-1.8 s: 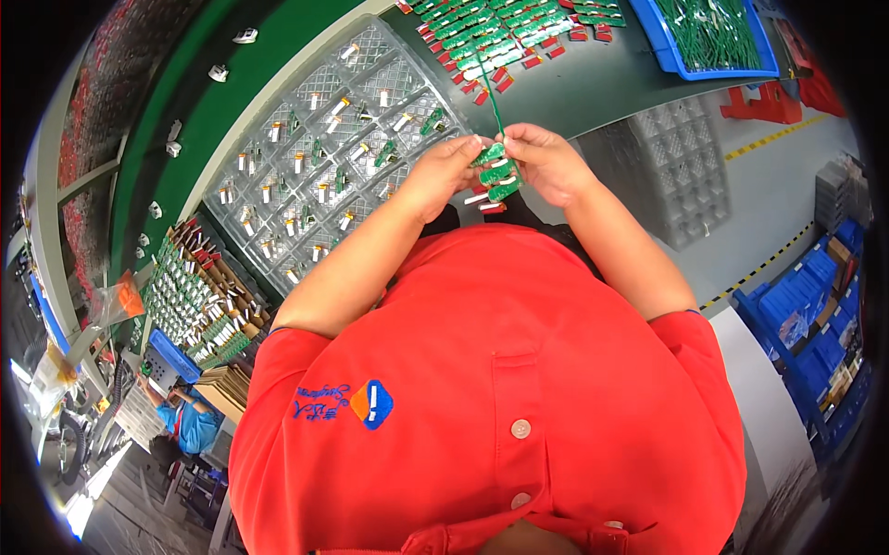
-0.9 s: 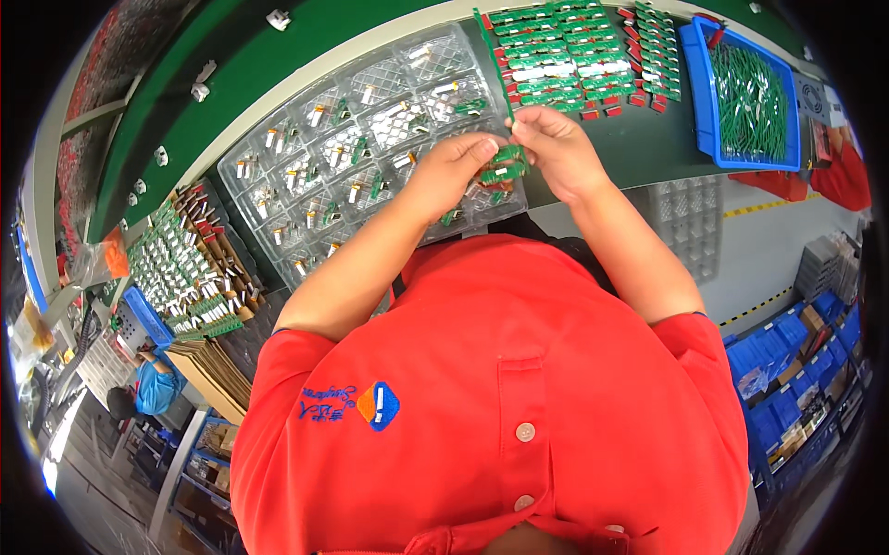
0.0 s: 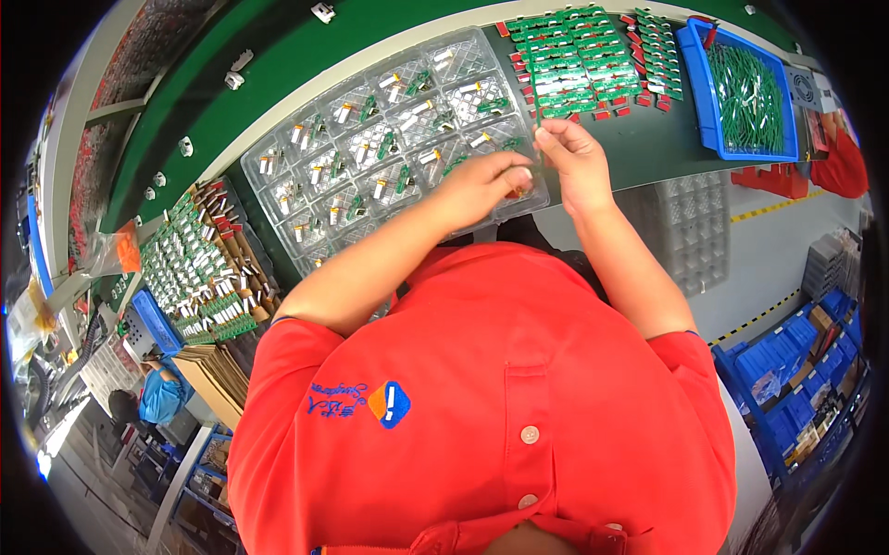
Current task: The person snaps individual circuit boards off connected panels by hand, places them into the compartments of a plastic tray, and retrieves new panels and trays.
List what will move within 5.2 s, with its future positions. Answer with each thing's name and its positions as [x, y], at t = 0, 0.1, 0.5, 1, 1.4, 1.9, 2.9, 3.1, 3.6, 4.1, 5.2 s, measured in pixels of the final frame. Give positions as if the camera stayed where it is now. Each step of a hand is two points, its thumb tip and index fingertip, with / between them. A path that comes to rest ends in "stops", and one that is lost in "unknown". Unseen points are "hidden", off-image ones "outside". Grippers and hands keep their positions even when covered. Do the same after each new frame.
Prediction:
green circuit board panel with edge rail: [535, 160] [536, 157] [582, 140] [737, 107] hidden hidden hidden hidden hidden hidden hidden
small green circuit board: hidden hidden [559, 185] [472, 60] [412, 83] [412, 83] [412, 83] [412, 83] [412, 83] hidden hidden
left hand: [521, 167]/[530, 168] [527, 170]/[530, 172] [559, 166]/[573, 187] [478, 53]/[483, 55] [409, 81]/[386, 58] [387, 199]/[384, 184] [321, 307]/[311, 297] [323, 303]/[310, 293] [311, 245]/[302, 230] [288, 247]/[274, 239] [530, 327]/[515, 308]
right hand: [538, 134]/[537, 127] [541, 133]/[538, 126] [582, 144]/[577, 139] [733, 118]/[733, 112] [698, 111]/[697, 99] [567, 163]/[562, 153] [441, 143]/[440, 113] [452, 132]/[448, 106] [644, 231]/[655, 220] [652, 284]/[652, 288] [655, 267]/[655, 272]

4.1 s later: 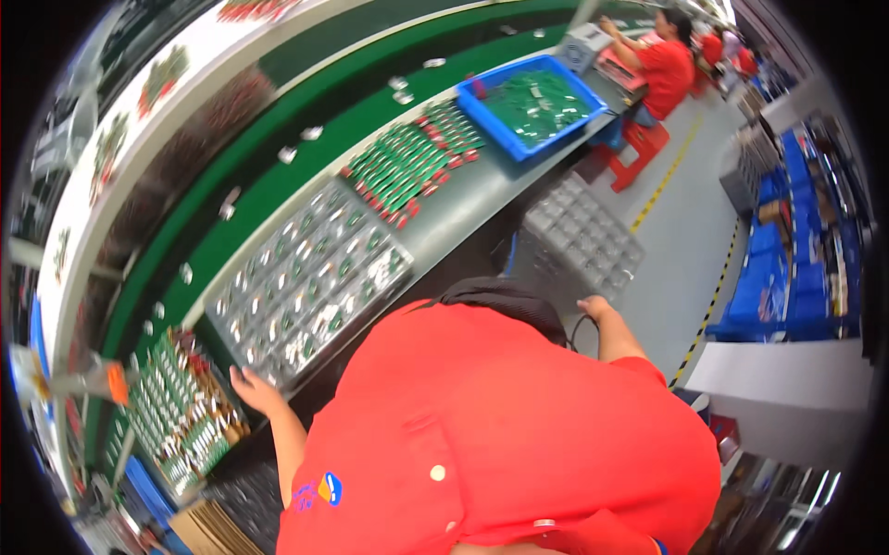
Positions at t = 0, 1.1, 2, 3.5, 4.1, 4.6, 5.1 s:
clear plastic compartment tray: [586, 236] [562, 248] [570, 244] [614, 174] [293, 285] [304, 291] [307, 293]
left hand: [244, 370]/[233, 368] [452, 367]/[435, 362] unknown
right hand: [577, 302]/[581, 308] [591, 302]/[595, 307] [606, 296]/[605, 300] [720, 243]/[729, 213] [372, 209]/[377, 204] [390, 230]/[397, 224] [429, 145]/[427, 146]

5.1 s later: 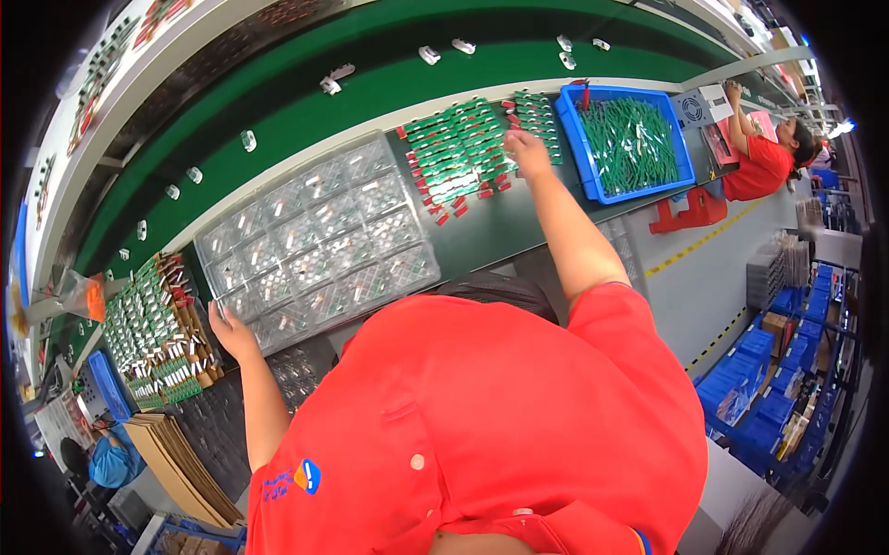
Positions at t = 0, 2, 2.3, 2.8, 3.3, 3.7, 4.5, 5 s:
clear plastic compartment tray: [317, 247] [278, 264] stops
green circuit board panel with edge rail: [535, 128] [284, 283] [282, 288] [270, 313] [279, 300] [281, 294] [288, 305] [312, 303]
small green circuit board: hidden hidden hidden [244, 289] [227, 259] [234, 278] stops
left hand: [225, 308]/[213, 302] [213, 244]/[216, 230] [222, 292]/[240, 268] [228, 308]/[230, 287] [217, 267]/[226, 251] [235, 306]/[248, 289] [247, 325]/[261, 305] [250, 335]/[254, 317]
right hand: [508, 137]/[504, 134] [275, 267]/[280, 270] [268, 269]/[278, 279] [250, 280]/[262, 291] [258, 275]/[265, 279] [270, 263]/[273, 265] [277, 265]/[277, 276] [298, 259]/[293, 266]

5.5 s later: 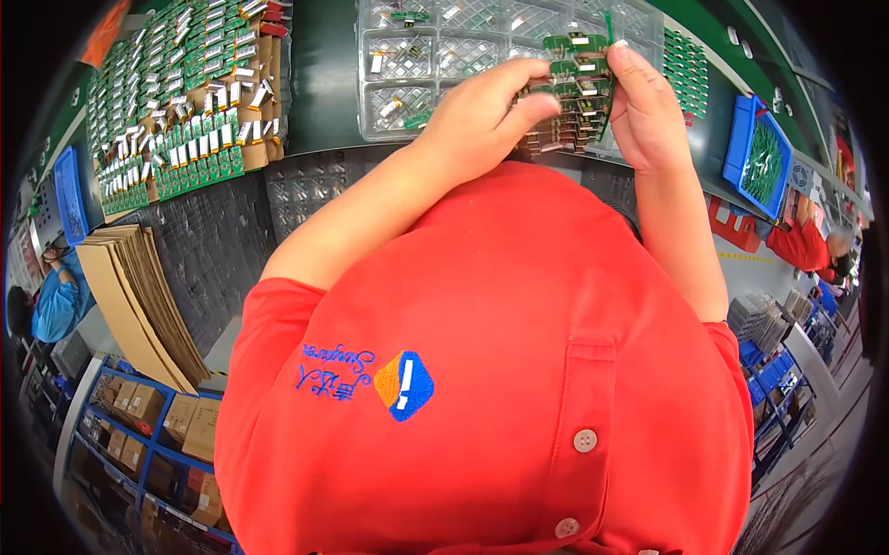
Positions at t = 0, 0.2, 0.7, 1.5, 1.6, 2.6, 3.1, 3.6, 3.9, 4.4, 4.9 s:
green circuit board panel with edge rail: [572, 92] [573, 74] [592, 111] [612, 134] [614, 131] [589, 79] [598, 62] [607, 50] [638, 57] [650, 73] [643, 82]
small green circuit board: hidden hidden hidden hidden hidden hidden [519, 21] [488, 16] stops
left hand: [545, 99]/[543, 75] [540, 46]/[549, 55] [555, 70]/[568, 80] [570, 140]/[570, 118] [586, 126]/[591, 121] [550, 55]/[567, 75] [522, 17]/[530, 17] [586, 58]/[587, 67] outside [557, 37]/[553, 30] [619, 120]/[607, 116]
right hand: [619, 49]/[584, 46] [639, 52]/[603, 38] [640, 98]/[610, 81] [651, 129]/[627, 119] [649, 124]/[623, 114] [635, 70]/[608, 60] [639, 57]/[611, 46] [643, 50]/[617, 39] [671, 63]/[644, 43] [684, 80]/[662, 60] [672, 82]/[652, 68]

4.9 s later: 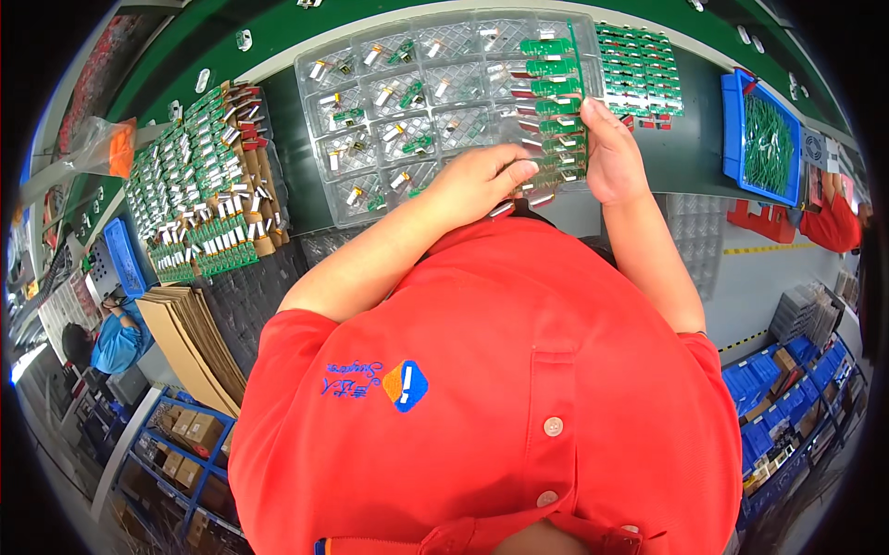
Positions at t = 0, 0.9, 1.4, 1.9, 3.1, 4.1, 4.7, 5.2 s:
green circuit board panel with edge rail: [556, 117] [627, 155] [632, 172] [577, 158] [584, 162] [597, 160] [604, 170] [635, 170]
small green circuit board: hidden [501, 165] [475, 44] [460, 47] stops
left hand: [531, 169]/[530, 164] [486, 147]/[506, 165] [470, 42]/[477, 45] [558, 87]/[564, 87] [509, 161]/[500, 128] [510, 182]/[499, 159] [592, 148]/[591, 140] [555, 170]/[545, 137]
right hand: [588, 103]/[566, 95] [660, 155]/[640, 139] [664, 175]/[645, 156] [596, 137]/[580, 126] [608, 133]/[597, 134] [613, 117]/[598, 113] [618, 149]/[609, 148] [654, 144]/[640, 142]

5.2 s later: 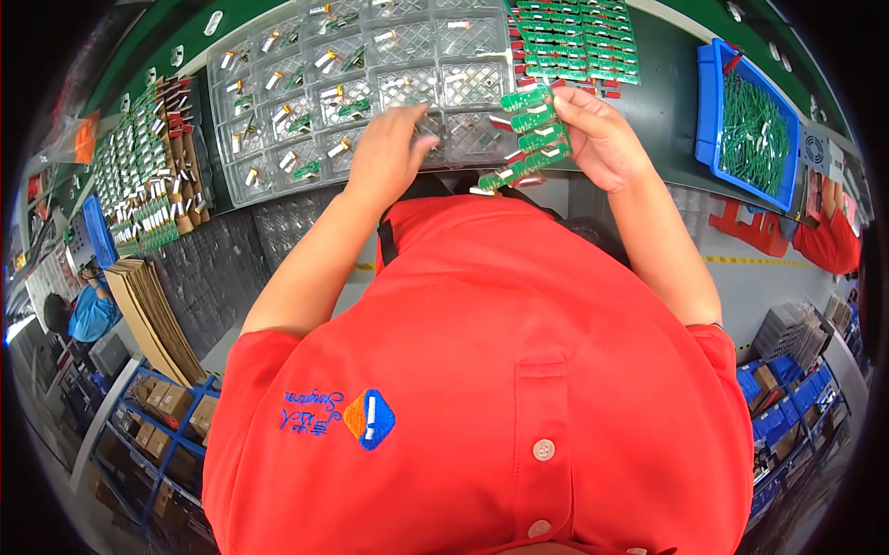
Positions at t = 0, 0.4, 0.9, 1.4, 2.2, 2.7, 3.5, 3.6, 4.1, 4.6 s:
green circuit board panel with edge rail: [535, 133] [519, 116] [481, 130] [499, 125] [502, 116] [496, 126] [503, 134] [501, 131] [522, 93] [535, 90]
small green circuit board: hidden hidden hidden hidden hidden hidden [411, 19] [412, 23] [418, 42] [418, 42]
left hand: [438, 139]/[427, 104] [445, 162]/[439, 119] [442, 90]/[469, 89] [445, 102]/[448, 68] [586, 191]/[597, 172] [471, 85]/[479, 81] [412, 28]/[416, 17] [437, 48]/[438, 34] [496, 96]/[492, 94] [493, 87]/[508, 103]
right hand: [560, 99]/[542, 98] [546, 87]/[532, 87] [494, 92]/[486, 92] [522, 81]/[513, 82] [528, 75]/[516, 77] [518, 86]/[511, 83] [527, 79]/[521, 82] [529, 79]/[523, 82] [544, 54]/[539, 52] [564, 52]/[555, 50]

